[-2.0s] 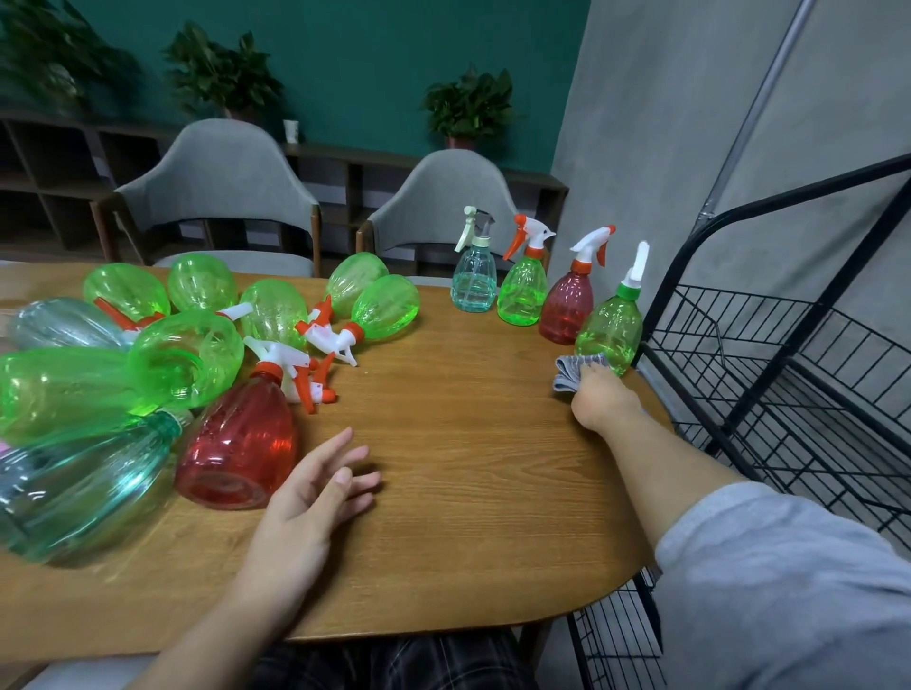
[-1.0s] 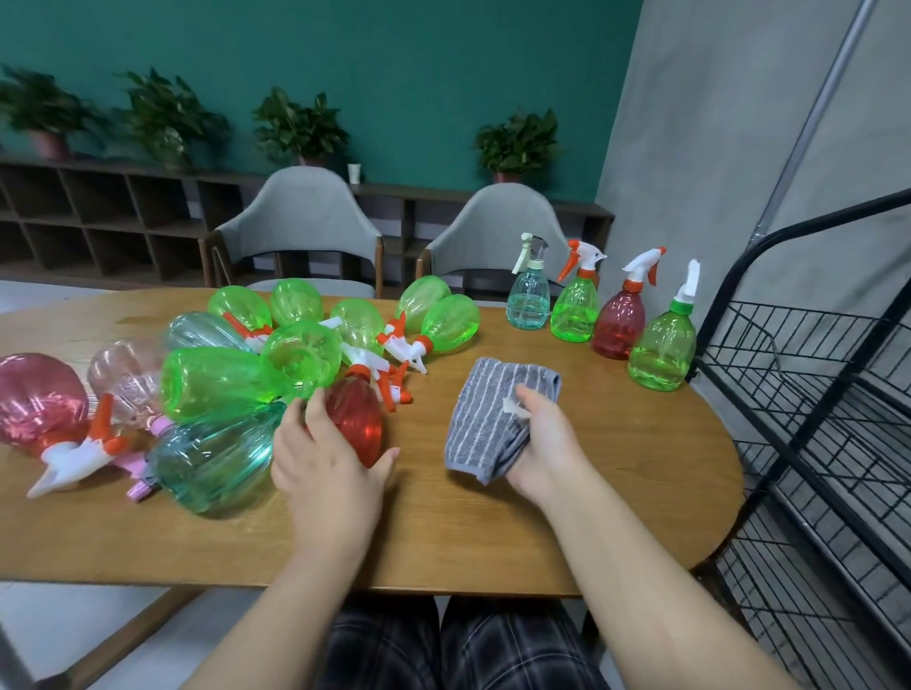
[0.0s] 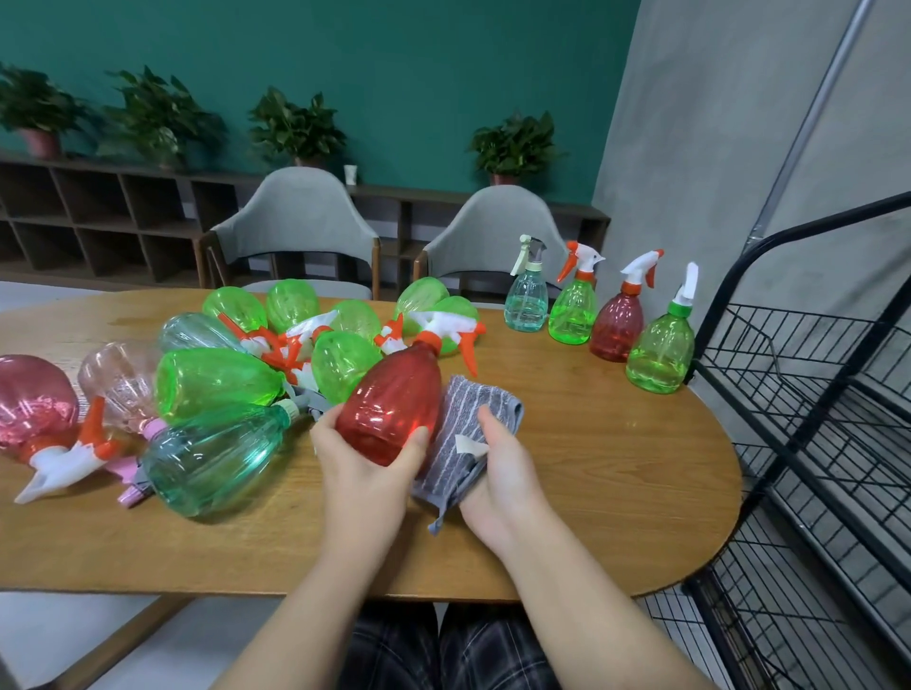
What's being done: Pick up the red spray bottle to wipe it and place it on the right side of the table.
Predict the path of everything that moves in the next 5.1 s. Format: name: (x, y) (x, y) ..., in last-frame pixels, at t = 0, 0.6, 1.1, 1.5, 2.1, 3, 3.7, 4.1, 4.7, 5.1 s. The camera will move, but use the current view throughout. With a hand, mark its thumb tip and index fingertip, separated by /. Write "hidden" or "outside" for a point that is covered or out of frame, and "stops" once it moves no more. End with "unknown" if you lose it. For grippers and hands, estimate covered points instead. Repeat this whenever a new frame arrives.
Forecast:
gray striped cloth: (464, 438) (542, 421) (536, 367) (455, 412) (467, 512) (458, 438) (539, 378) (470, 436) (570, 426) (480, 424)
red spray bottle: (397, 393) (481, 406) (475, 427) (466, 446) (461, 423) (463, 440) (471, 429) (467, 440) (467, 433) (467, 446)
left hand: (434, 430)/(356, 402) (440, 431)/(469, 424) (432, 418)/(459, 429) (396, 435)/(461, 416) (411, 422)/(477, 435) (428, 432)/(478, 429) (426, 433)/(471, 429) (416, 433)/(480, 432) (452, 433)/(461, 432) (439, 443)/(476, 435)
right hand: (472, 407)/(433, 411) (526, 412)/(500, 412) (508, 371)/(500, 365) (458, 436)/(429, 393) (462, 525)/(445, 534) (467, 463)/(423, 410) (530, 368)/(503, 372) (474, 452)/(448, 412) (590, 405)/(558, 390) (483, 429)/(452, 393)

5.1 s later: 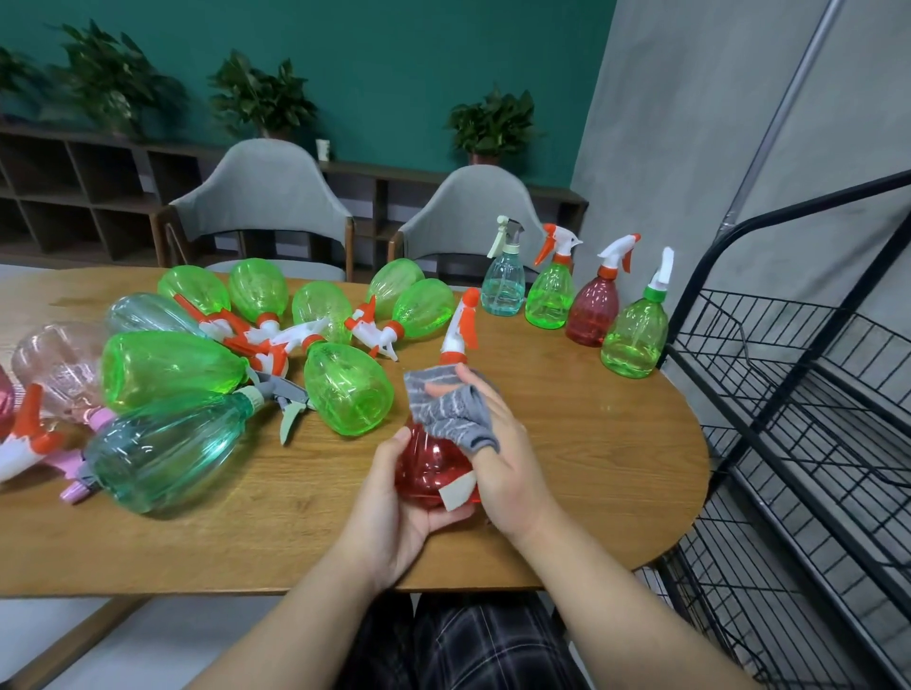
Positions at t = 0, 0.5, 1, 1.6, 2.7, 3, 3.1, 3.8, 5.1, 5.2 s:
gray striped cloth: (453, 411) (488, 473) (461, 374) (445, 452) (436, 431) (439, 463) (478, 449) (453, 400) (462, 426) (462, 442)
red spray bottle: (438, 434) (422, 421) (440, 423) (427, 419) (432, 433) (412, 425) (417, 427) (433, 438) (449, 441) (451, 437)
left hand: (411, 431)/(449, 422) (410, 409)/(436, 424) (414, 429)/(451, 421) (392, 419)/(456, 421) (391, 420)/(448, 418) (385, 415)/(460, 419) (399, 418)/(453, 417) (417, 431)/(452, 418) (434, 444)/(462, 431) (418, 433)/(462, 430)
right hand: (455, 417)/(423, 379) (489, 442)/(461, 455) (456, 385)/(434, 364) (453, 459)/(415, 453) (444, 444)/(404, 417) (431, 459)/(416, 472) (472, 411)/(457, 432) (434, 422)/(437, 366) (459, 452)/(431, 410) (466, 464)/(430, 435)

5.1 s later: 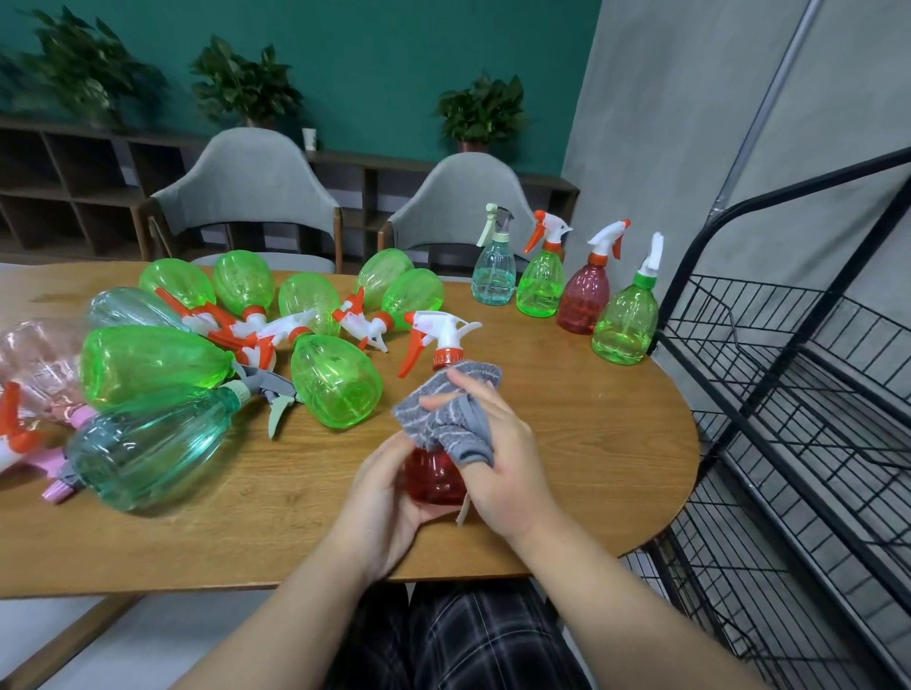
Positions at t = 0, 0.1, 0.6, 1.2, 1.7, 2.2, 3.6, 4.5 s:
gray striped cloth: (450, 415) (450, 431) (519, 441) (443, 415) (481, 487) (469, 370) (422, 461) (475, 465)
red spray bottle: (438, 431) (440, 427) (429, 423) (433, 433) (434, 424) (440, 431) (401, 405) (409, 390)
left hand: (423, 434)/(452, 421) (406, 423)/(452, 419) (429, 419)/(450, 421) (405, 419)/(446, 412) (416, 403)/(440, 421) (416, 418)/(450, 414) (375, 404)/(448, 417) (447, 424)/(420, 384)
right hand: (448, 441)/(419, 400) (454, 453)/(418, 425) (514, 383)/(503, 416) (444, 432)/(428, 377) (477, 427)/(473, 479) (453, 382)/(441, 349) (422, 478)/(398, 449) (510, 406)/(425, 402)

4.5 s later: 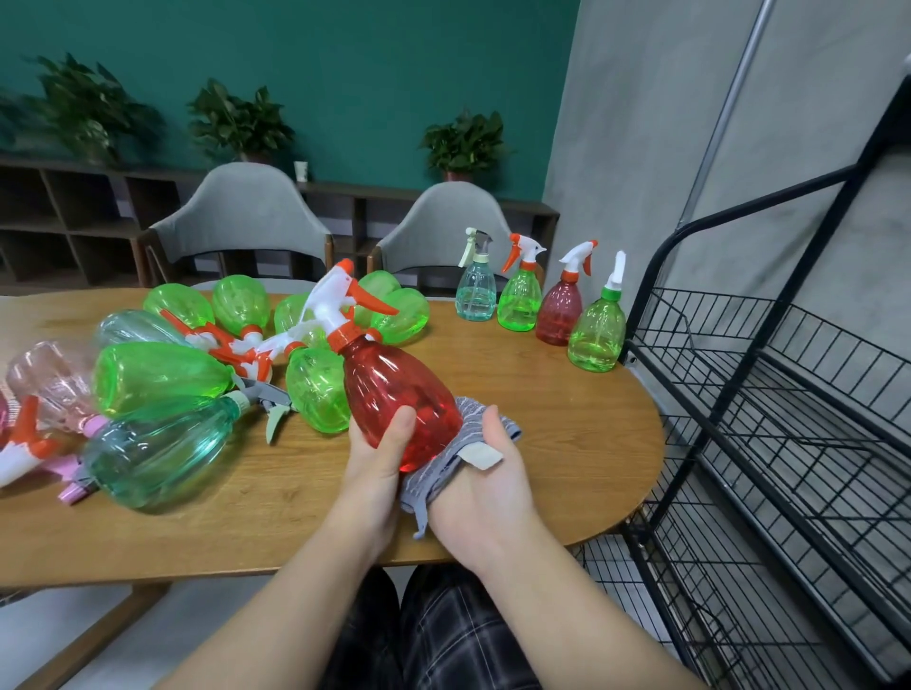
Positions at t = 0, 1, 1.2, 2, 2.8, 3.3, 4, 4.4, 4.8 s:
gray striped cloth: (453, 455) (475, 450) (499, 391) (404, 323) (465, 320) (469, 392) (442, 377) (452, 372) (557, 361)
red spray bottle: (393, 390) (391, 396) (395, 413) (410, 430) (415, 436) (410, 439) (403, 431) (406, 427) (527, 396)
left hand: (425, 414)/(404, 388) (423, 434)/(390, 387) (413, 440)/(398, 403) (415, 457)/(412, 418) (419, 455)/(415, 424) (412, 451)/(411, 422) (423, 468)/(398, 409) (427, 464)/(386, 387) (383, 429)/(355, 386)
right hand: (483, 402)/(408, 401) (507, 405)/(455, 412) (506, 357)/(487, 354) (384, 320)/(424, 340) (470, 285)/(472, 325) (479, 321)/(456, 373) (392, 373)/(423, 404) (404, 369)/(414, 383) (522, 353)/(537, 354)

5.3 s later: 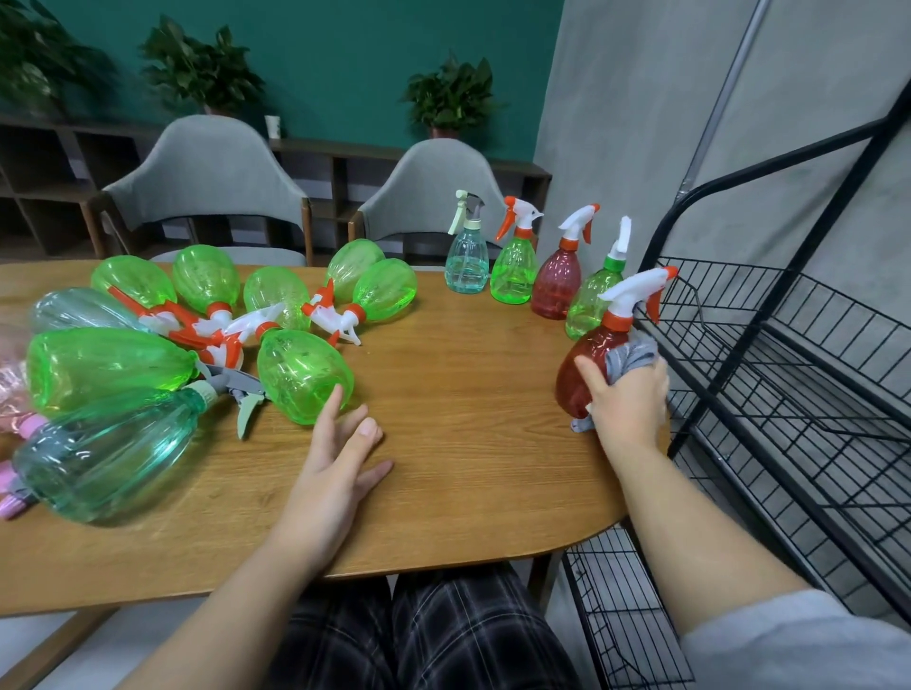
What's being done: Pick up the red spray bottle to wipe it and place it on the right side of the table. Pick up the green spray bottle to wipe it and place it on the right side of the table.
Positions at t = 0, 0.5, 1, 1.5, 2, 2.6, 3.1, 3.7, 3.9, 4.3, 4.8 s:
gray striped cloth: (628, 361) (558, 390) (588, 370) (610, 370) (567, 349) (451, 409) (450, 411) (452, 410) (452, 412) (460, 403) (456, 401)
red spray bottle: (596, 363) (608, 346) (633, 334) stops
green spray bottle: (303, 373) (303, 373) (303, 373) (303, 373) (303, 373) (303, 373) (301, 363) (319, 326) (352, 346) (377, 367) (376, 376)
left hand: (372, 424)/(342, 377) (378, 428)/(356, 381) (378, 429)/(362, 385) (380, 428)/(382, 398) (380, 433)/(386, 403) (356, 419)/(348, 405) (334, 344)/(248, 394) (348, 323)/(314, 337) (379, 366)/(340, 358) (412, 412)/(359, 366) (314, 391)/(370, 372)
right hand: (575, 352)/(632, 343) (581, 410)/(563, 354) (611, 386)/(591, 374) (617, 378)/(607, 374) (576, 343)/(570, 352) (461, 384)/(453, 390) (464, 385)/(453, 385) (463, 386)/(454, 386) (463, 388)/(457, 388) (449, 375)/(451, 384) (449, 390)/(445, 394)

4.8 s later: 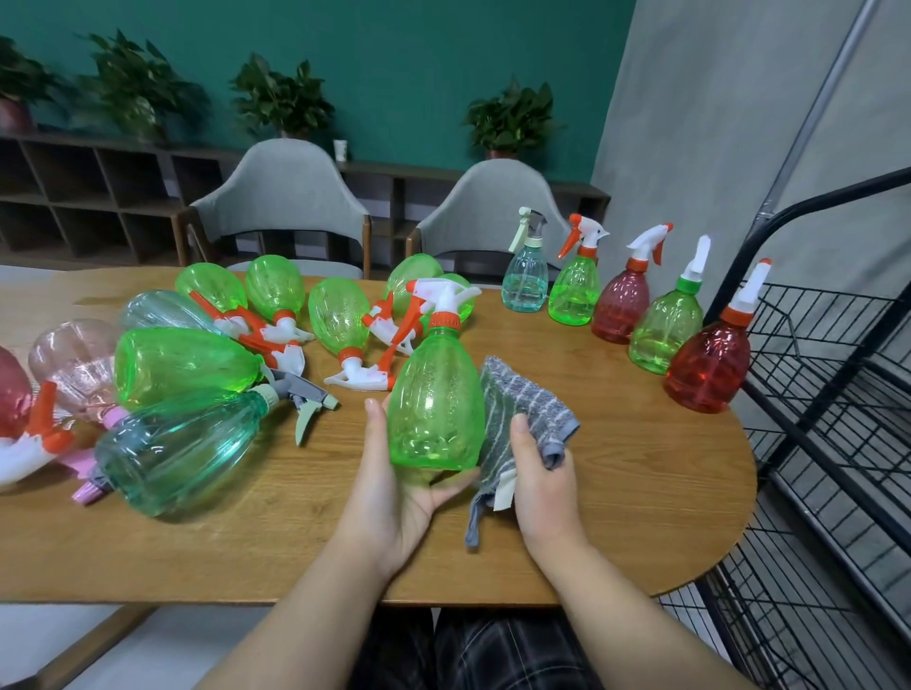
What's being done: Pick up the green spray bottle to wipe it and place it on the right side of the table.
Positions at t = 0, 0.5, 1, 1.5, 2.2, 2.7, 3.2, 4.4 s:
gray striped cloth: (518, 424) (496, 326) (462, 415) (487, 503) (468, 379) (475, 452) (566, 450) (485, 482)
green spray bottle: (437, 391) (448, 400) (447, 417) (448, 404) (451, 418) (457, 410) stops
left hand: (375, 402)/(430, 386) (424, 404)/(444, 388) (379, 403)/(448, 386) (410, 389)/(433, 385) (426, 411)/(460, 390) (400, 404)/(470, 404) (437, 410)/(447, 398) (429, 393)/(453, 407)
right hand: (513, 411)/(506, 416) (461, 336)/(466, 287) (447, 452)/(411, 382) (466, 519)/(449, 509) (452, 384)/(451, 326) (460, 490)/(420, 451) (591, 410)/(573, 419) (463, 498)/(437, 471)

